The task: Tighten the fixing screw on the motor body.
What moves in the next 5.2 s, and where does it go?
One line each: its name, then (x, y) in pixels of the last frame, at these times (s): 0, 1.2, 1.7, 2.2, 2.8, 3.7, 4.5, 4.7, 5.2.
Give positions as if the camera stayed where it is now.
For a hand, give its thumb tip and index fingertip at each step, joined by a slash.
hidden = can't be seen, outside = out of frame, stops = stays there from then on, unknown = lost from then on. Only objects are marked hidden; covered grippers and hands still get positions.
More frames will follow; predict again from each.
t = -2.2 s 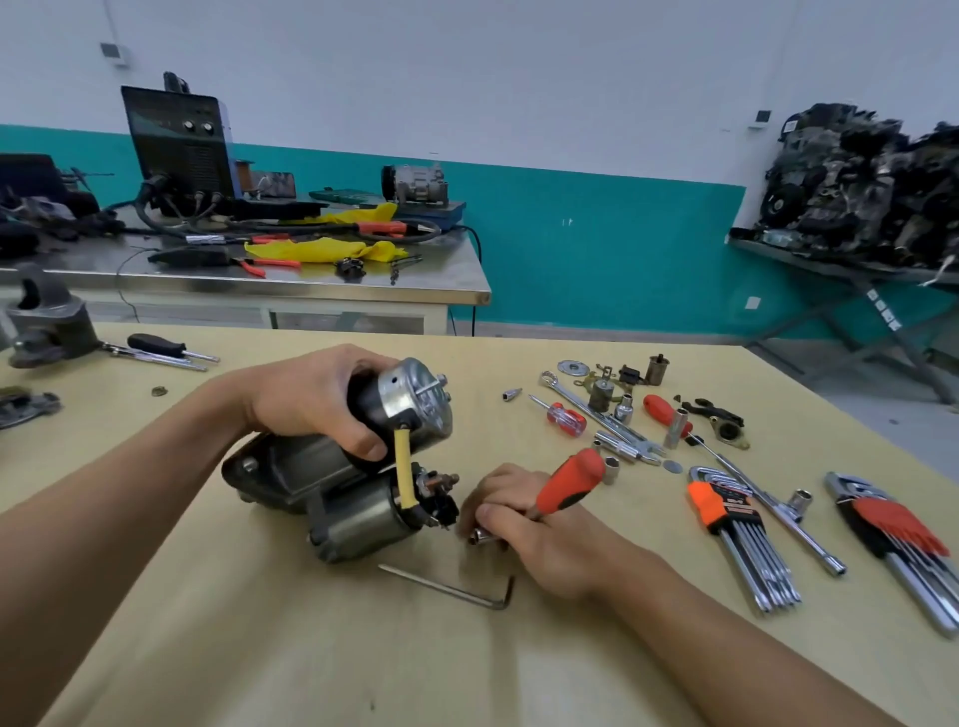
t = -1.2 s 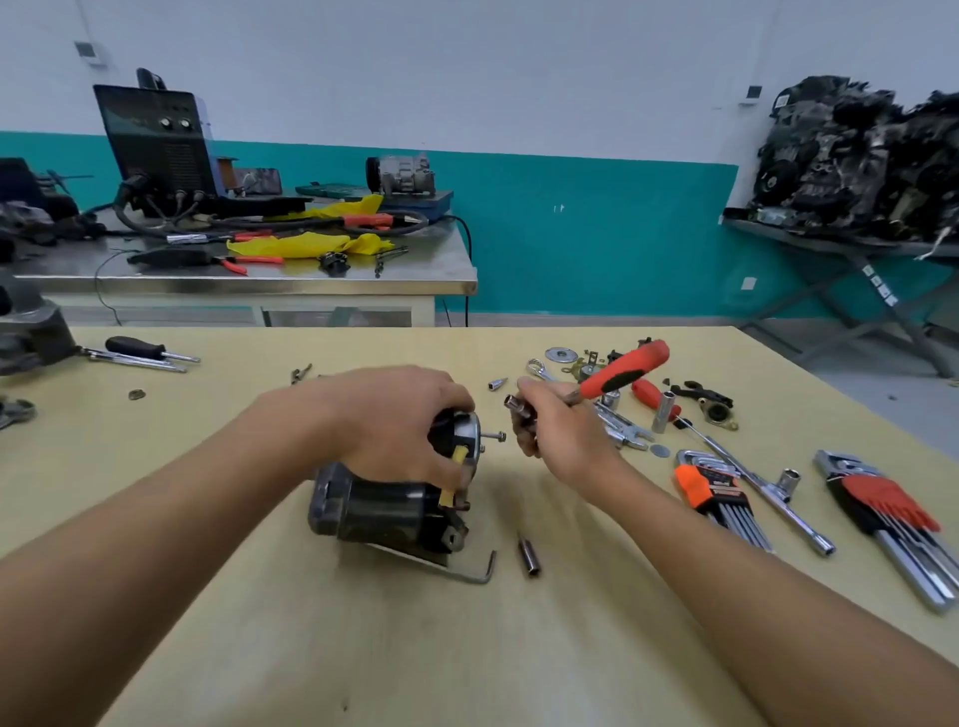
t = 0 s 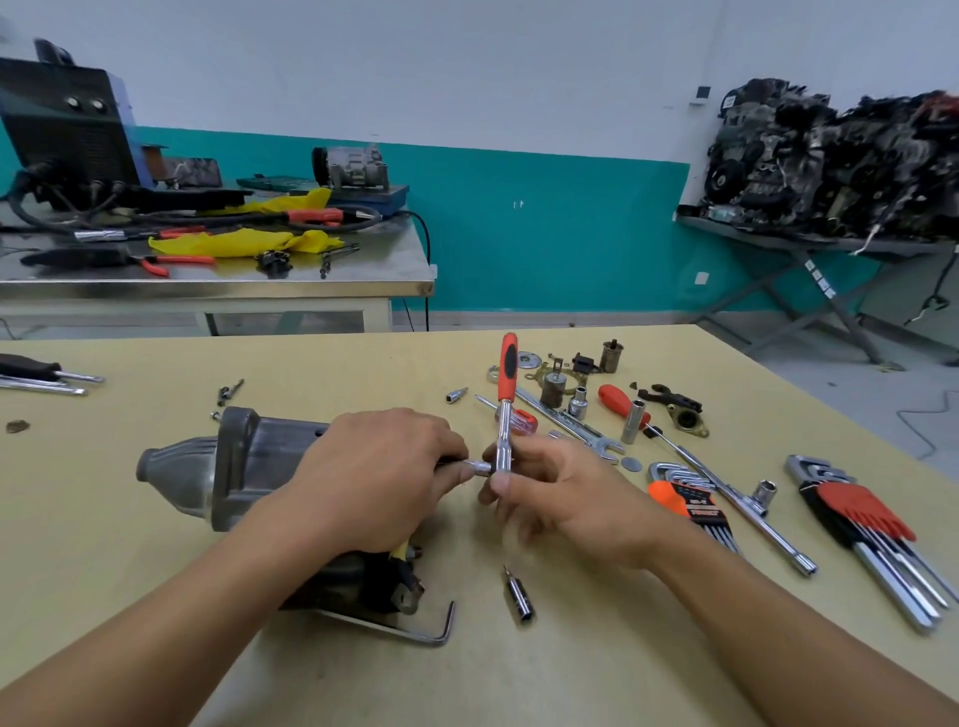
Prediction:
red-handled ratchet wrench: (506, 402) (501, 392) (483, 418) (517, 385) (512, 388) (491, 404) (489, 413) (536, 477) (537, 513)
right hand: (488, 478)/(475, 473) (478, 450)/(470, 477) (476, 445)/(467, 476) (472, 473)/(465, 466) (477, 461)/(467, 464) (474, 445)/(461, 464) (478, 440)/(470, 471) (476, 495)/(467, 458) (476, 498)/(468, 455)

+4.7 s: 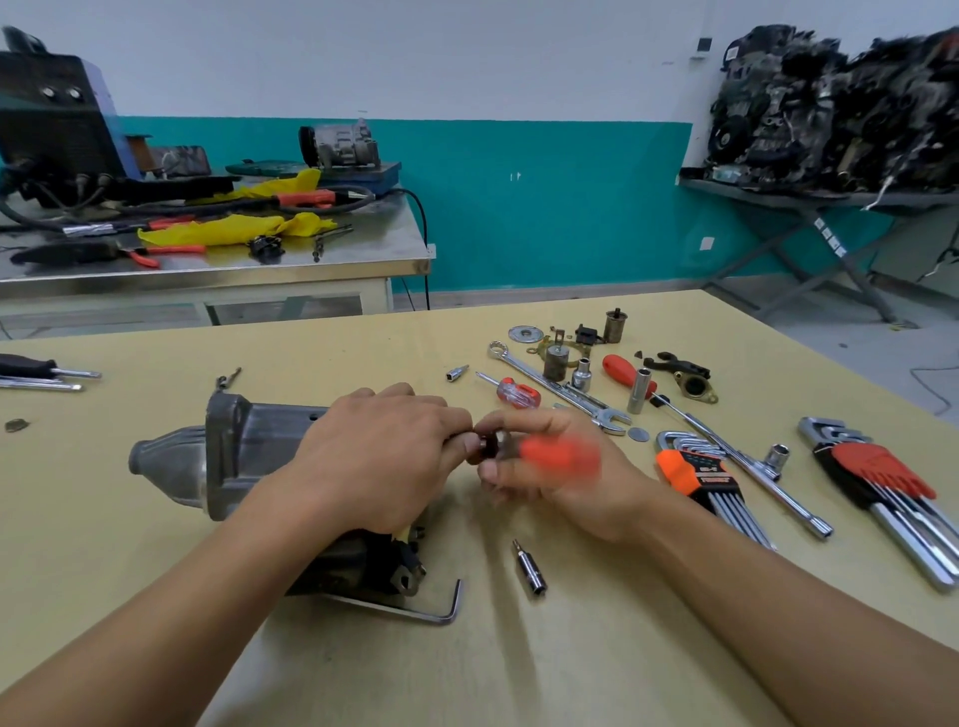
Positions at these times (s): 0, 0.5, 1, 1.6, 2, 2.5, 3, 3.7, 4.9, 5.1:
red-handled ratchet wrench: (539, 451) (541, 488) (545, 469) (544, 485) (504, 359) (472, 384) (475, 397) (538, 411) (479, 381) (504, 363)
right hand: (478, 473)/(468, 436) (479, 475)/(468, 433) (477, 477)/(468, 440) (480, 477)/(467, 435) (478, 445)/(463, 436) (472, 420)/(465, 448) (470, 416)/(467, 452) (476, 459)/(462, 433) (469, 411)/(464, 444) (475, 450)/(459, 431)

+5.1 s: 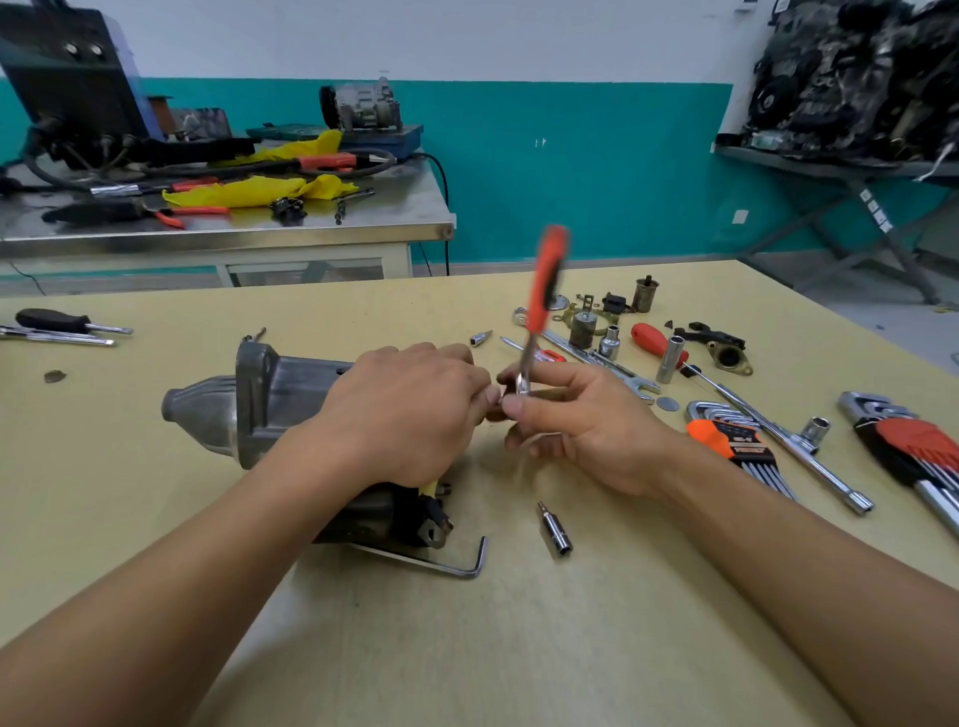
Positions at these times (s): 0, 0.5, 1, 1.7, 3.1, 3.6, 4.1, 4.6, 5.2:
red-handled ratchet wrench: (535, 322) (530, 319) (572, 385) (522, 321) (568, 361) (559, 344) (564, 353) (509, 319) (556, 359)
left hand: (500, 380)/(475, 408) (499, 379)/(475, 410) (503, 391)/(480, 406) (507, 399)/(482, 398) (505, 396)/(472, 401) (505, 388)/(475, 402) (505, 399)/(476, 399) (501, 375)/(461, 412) (496, 380)/(466, 412)

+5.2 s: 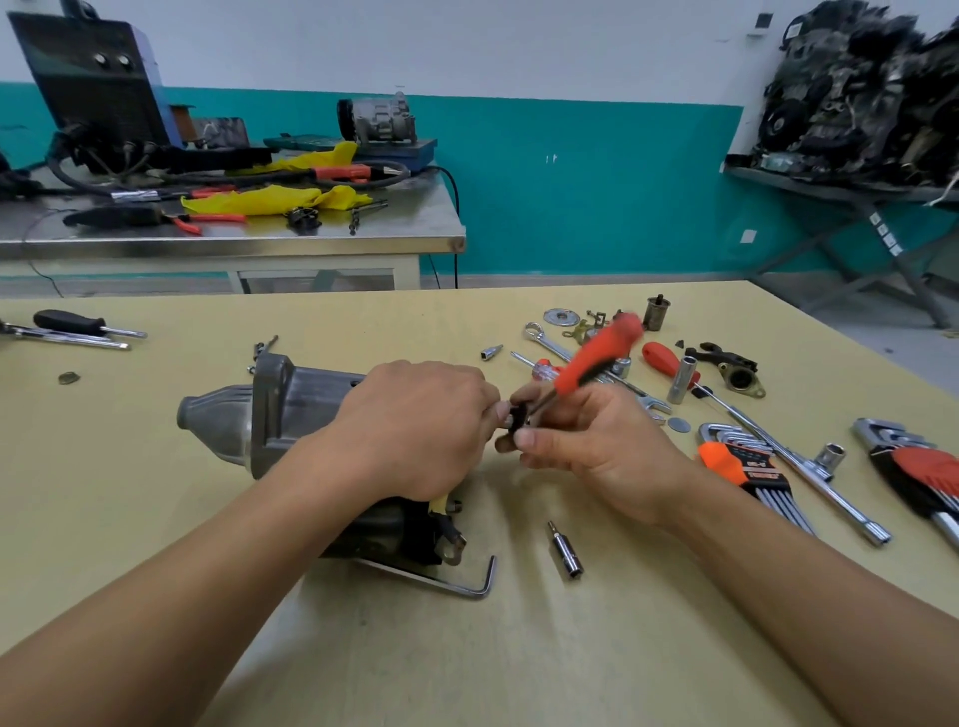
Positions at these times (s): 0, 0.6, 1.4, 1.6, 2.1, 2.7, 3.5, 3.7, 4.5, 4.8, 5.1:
red-handled ratchet wrench: (569, 378) (509, 373) (512, 382) (540, 343) (541, 344) (553, 347) (527, 332) (510, 420) (500, 355) (529, 336) (493, 368)
left hand: (508, 397)/(476, 428) (518, 409)/(492, 415) (516, 416)/(492, 412) (513, 395)/(490, 420) (515, 408)/(490, 420) (514, 405)/(488, 419) (513, 400)/(490, 423) (512, 413)/(499, 415) (513, 416)/(490, 416) (509, 403)/(486, 429) (511, 413)/(490, 412)
right hand: (519, 434)/(507, 406) (506, 390)/(494, 423) (504, 389)/(490, 419) (516, 403)/(501, 400) (516, 404)/(499, 414) (511, 402)/(499, 415) (513, 402)/(492, 404) (503, 386)/(498, 430) (505, 381)/(492, 415) (507, 410)/(491, 396) (502, 375)/(494, 433)

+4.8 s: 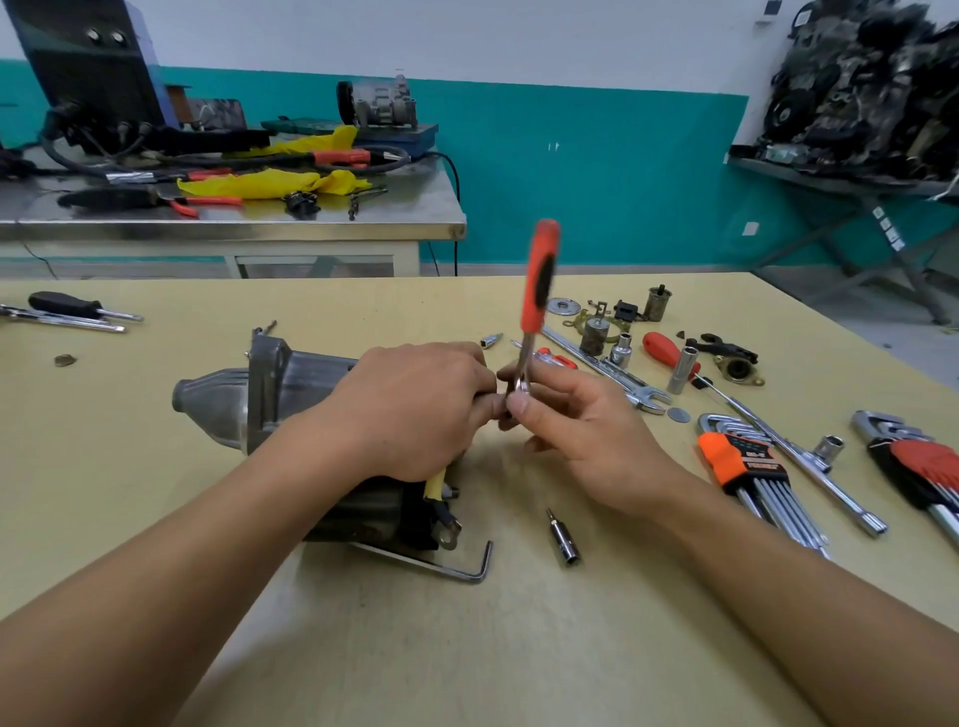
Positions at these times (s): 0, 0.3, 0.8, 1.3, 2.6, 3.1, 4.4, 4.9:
starter motor: (321, 417) (322, 417) (320, 419) (317, 419) (326, 428) (313, 441) (305, 442) (304, 442)
red-handled ratchet wrench: (532, 322) (494, 355) (508, 406) (509, 349) (525, 326) (502, 334) (491, 365) (504, 293)
left hand: (511, 390)/(487, 415) (512, 400)/(491, 399) (509, 402)/(493, 401) (513, 402)/(498, 407) (482, 421)/(420, 399) (470, 417)/(406, 401) (463, 412)/(412, 384) (460, 414)/(408, 379)
right hand: (509, 397)/(493, 382) (504, 362)/(494, 420) (501, 378)/(494, 419) (503, 378)/(490, 416) (514, 339)/(494, 405) (495, 337)/(484, 407) (482, 362)/(464, 370) (498, 322)/(469, 372)

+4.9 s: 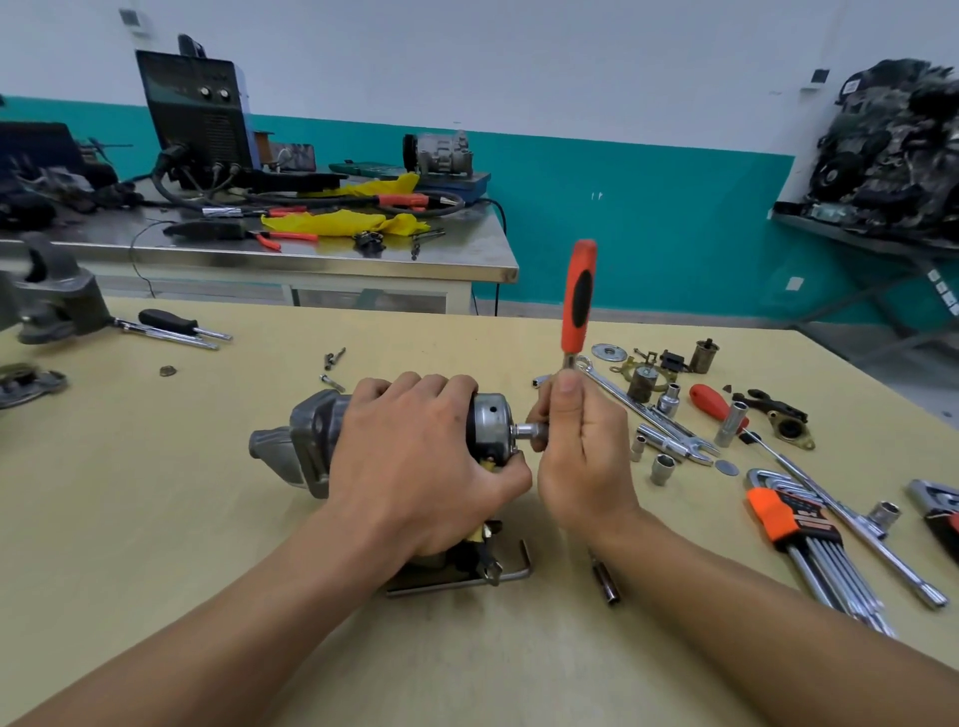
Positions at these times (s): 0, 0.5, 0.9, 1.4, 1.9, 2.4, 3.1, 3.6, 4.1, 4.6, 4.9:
starter motor: (387, 462) (385, 461) (384, 461) (385, 460) (394, 477) (399, 433) (357, 495) (355, 494) (351, 490) stops
red-handled ratchet wrench: (572, 342) (580, 337) (566, 364) (556, 337) (554, 342) (606, 309) (560, 331) (554, 348) (538, 338) (521, 345) (574, 362)
left hand: (528, 448)/(478, 412) (527, 449)/(477, 417) (529, 446)/(481, 411) (538, 443)/(474, 414) (510, 463)/(477, 413) (413, 464)/(436, 409) (371, 553)/(419, 447) (366, 561)/(426, 450) (362, 550)/(418, 444) (361, 548)/(413, 442) (369, 531)/(411, 440)
right hand: (567, 368)/(534, 410) (565, 368)/(533, 403) (555, 368)/(525, 409) (555, 340)/(534, 418) (549, 345)/(527, 417) (600, 320)/(566, 386) (561, 349)/(535, 421) (550, 366)/(520, 428) (534, 355)/(509, 428) (526, 345)/(507, 411) (563, 367)/(560, 420)

